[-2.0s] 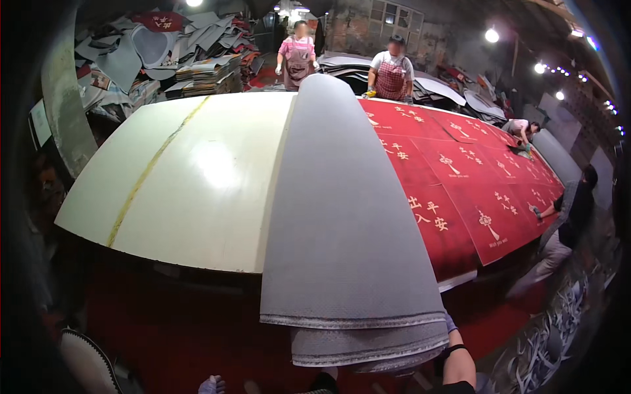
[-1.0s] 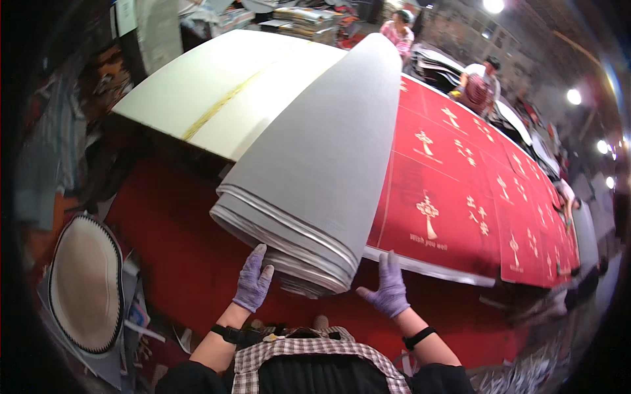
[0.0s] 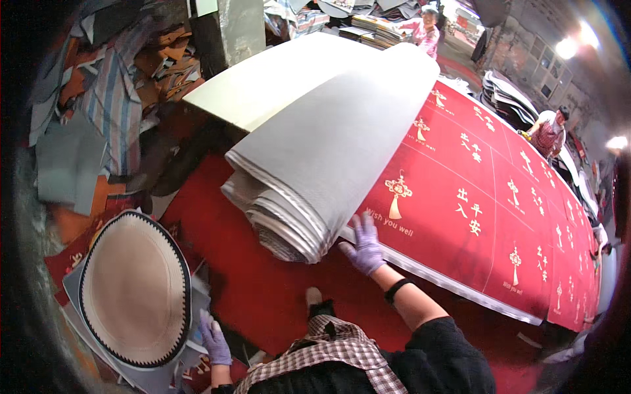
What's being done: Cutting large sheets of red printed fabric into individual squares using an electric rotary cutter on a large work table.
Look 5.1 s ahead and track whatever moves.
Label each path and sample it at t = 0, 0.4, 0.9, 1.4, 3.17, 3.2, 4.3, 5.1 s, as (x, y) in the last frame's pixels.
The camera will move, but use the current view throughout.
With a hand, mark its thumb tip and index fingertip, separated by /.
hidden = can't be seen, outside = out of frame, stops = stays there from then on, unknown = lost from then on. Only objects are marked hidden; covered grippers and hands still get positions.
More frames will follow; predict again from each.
grey-backed roll of red printed fabric: (335, 148) (293, 116) (238, 98) (206, 82) (221, 71) (224, 71) (283, 71) (283, 71)
left hand: (214, 323)/(202, 310) (216, 226)/(205, 205) (185, 153)/(184, 143) (167, 139)/(167, 128) (190, 117)/(191, 106) (193, 119)/(195, 108) (278, 200)/(303, 189) (307, 172)/(323, 171)
right hand: (340, 241)/(354, 212) (227, 162)/(238, 147) (219, 158)/(230, 139) (177, 104)/(184, 98) (229, 297)/(230, 299) (233, 298)/(233, 301) (340, 229)/(336, 239) (338, 231)/(340, 234)

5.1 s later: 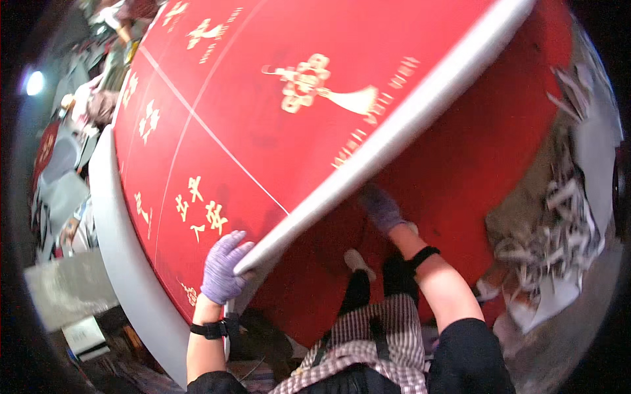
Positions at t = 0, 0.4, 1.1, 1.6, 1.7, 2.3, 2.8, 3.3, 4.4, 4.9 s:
grey-backed roll of red printed fabric: (120, 256) (120, 256) (120, 256) (120, 256) (120, 256) (120, 256) (120, 256) (157, 315) (149, 295) (150, 302)
yellow electric rotary cutter: hidden hidden hidden (451, 256) (461, 277) (317, 382) outside outside (223, 364) (226, 369)
left hand: (255, 271)/(252, 242) (255, 213)/(236, 191) (259, 210)/(239, 187) (258, 197)/(241, 179) (263, 202)/(248, 184) outside/(332, 377) outside (185, 343)/(176, 331) (166, 315)/(161, 307) (157, 324)/(149, 318)
right hand: (357, 204)/(360, 195) (321, 226)/(323, 215) (362, 274)/(361, 262) (417, 308)/(422, 290) (420, 323)/(427, 304) outside/(331, 384) outside outside/(287, 390) (224, 378)/(230, 359) (226, 380)/(231, 364)

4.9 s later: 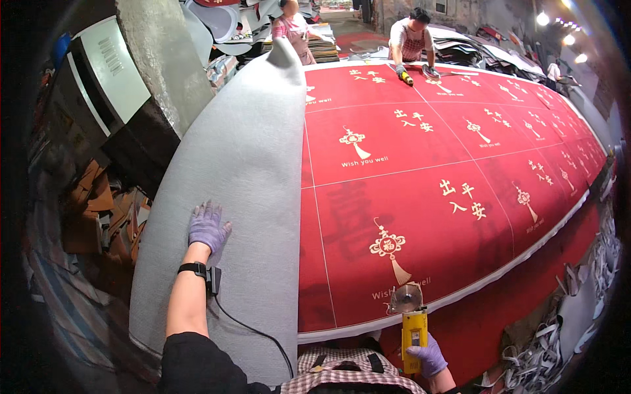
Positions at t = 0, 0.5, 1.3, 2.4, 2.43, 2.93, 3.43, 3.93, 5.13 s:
grey-backed roll of red printed fabric: (237, 197) (224, 198) (226, 246) (236, 290) (237, 289) (255, 282) (254, 271) (256, 258) (243, 207)
yellow electric rotary cutter: (413, 332) (410, 341) (406, 355) (353, 348) (352, 347) (353, 320) (344, 286) (338, 244) (320, 164)
left hand: (228, 224)/(216, 206) (186, 261)/(170, 242) (192, 302)/(176, 286) (190, 299)/(181, 283) (192, 299)/(183, 283) (201, 299)/(191, 284) (202, 309)/(192, 293) (202, 320)/(191, 303) (197, 333)/(186, 321)
right hand: (409, 348)/(408, 331) (406, 362)/(408, 345) (404, 375)/(407, 358) (344, 366)/(359, 356) (343, 365)/(358, 355) (341, 338)/(356, 329) (338, 305)/(351, 296) (331, 261)/(344, 253) (315, 174)/(327, 170)

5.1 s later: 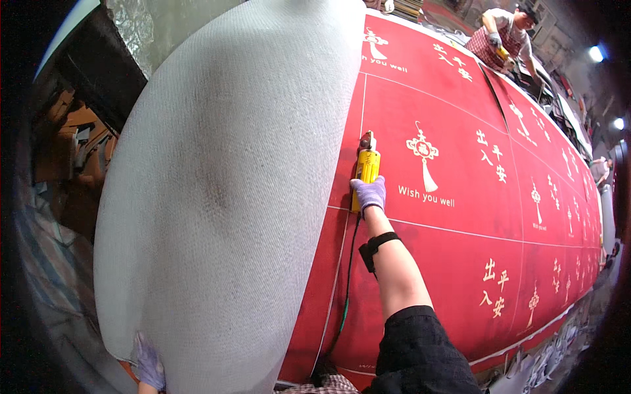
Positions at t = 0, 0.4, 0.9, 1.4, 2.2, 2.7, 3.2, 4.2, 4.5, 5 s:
grey-backed roll of red printed fabric: (237, 177) (242, 160) (242, 156) (250, 153) (252, 162) (248, 153) (242, 188) (244, 282) (246, 31) (246, 31)
yellow electric rotary cutter: (367, 167) (372, 131) (375, 105) (380, 91) (381, 84) (380, 88) (403, 214) outside outside hidden
left hand: (156, 354)/(144, 335) (156, 359)/(144, 340) (157, 369)/(147, 346) (152, 367)/(148, 348) (154, 373)/(147, 353) (136, 355)/(147, 349) (163, 359)/(156, 341) (176, 349)/(170, 332) outside (458, 363)/(452, 359)
right hand: (354, 181)/(372, 180) (361, 143)/(377, 144) (364, 116)/(379, 118) (367, 103)/(380, 106) (367, 95)/(378, 98) (365, 96)/(374, 101) (400, 225)/(394, 220) outside outside unknown

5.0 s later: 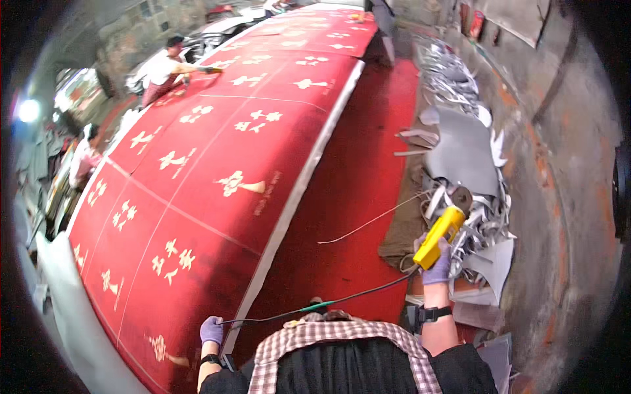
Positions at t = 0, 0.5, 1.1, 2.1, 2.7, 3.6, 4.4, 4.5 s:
yellow electric rotary cutter: (442, 232) (459, 214) (419, 104) (377, 47) (364, 39) (359, 44) (356, 50) (356, 51)
left hand: (222, 314)/(220, 316) (317, 177)/(315, 183) (336, 129)/(334, 137) (361, 104)/(361, 107) (363, 81)/(362, 85) (360, 62)/(360, 65) (360, 60)/(364, 62) (360, 60)/(364, 62)
right hand: (441, 240)/(431, 235) (462, 211)/(458, 212) (421, 104)/(417, 108) (383, 48)/(378, 50) (371, 38)/(365, 42) (366, 40)/(359, 41) (362, 46)/(354, 48) (362, 47)/(354, 48)

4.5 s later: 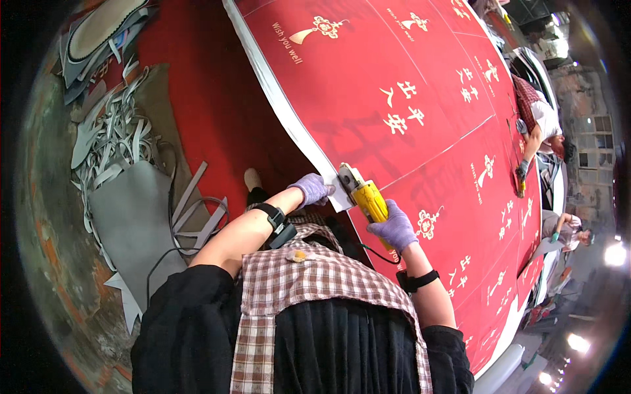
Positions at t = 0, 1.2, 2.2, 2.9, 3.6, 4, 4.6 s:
yellow electric rotary cutter: (367, 198) (312, 109) (268, 42) (249, 8) outside outside outside
white fabric edge strip: (291, 123) (222, 120) (140, 44) (132, 60) (154, 24) (159, 4) outside
left hand: (335, 188)/(327, 198) (201, 132)/(205, 136) (70, 62)/(69, 60) unknown
right hand: (369, 226)/(381, 206) (313, 130)/(328, 119) (264, 55)/(279, 49) (246, 17)/(259, 10) outside outside outside

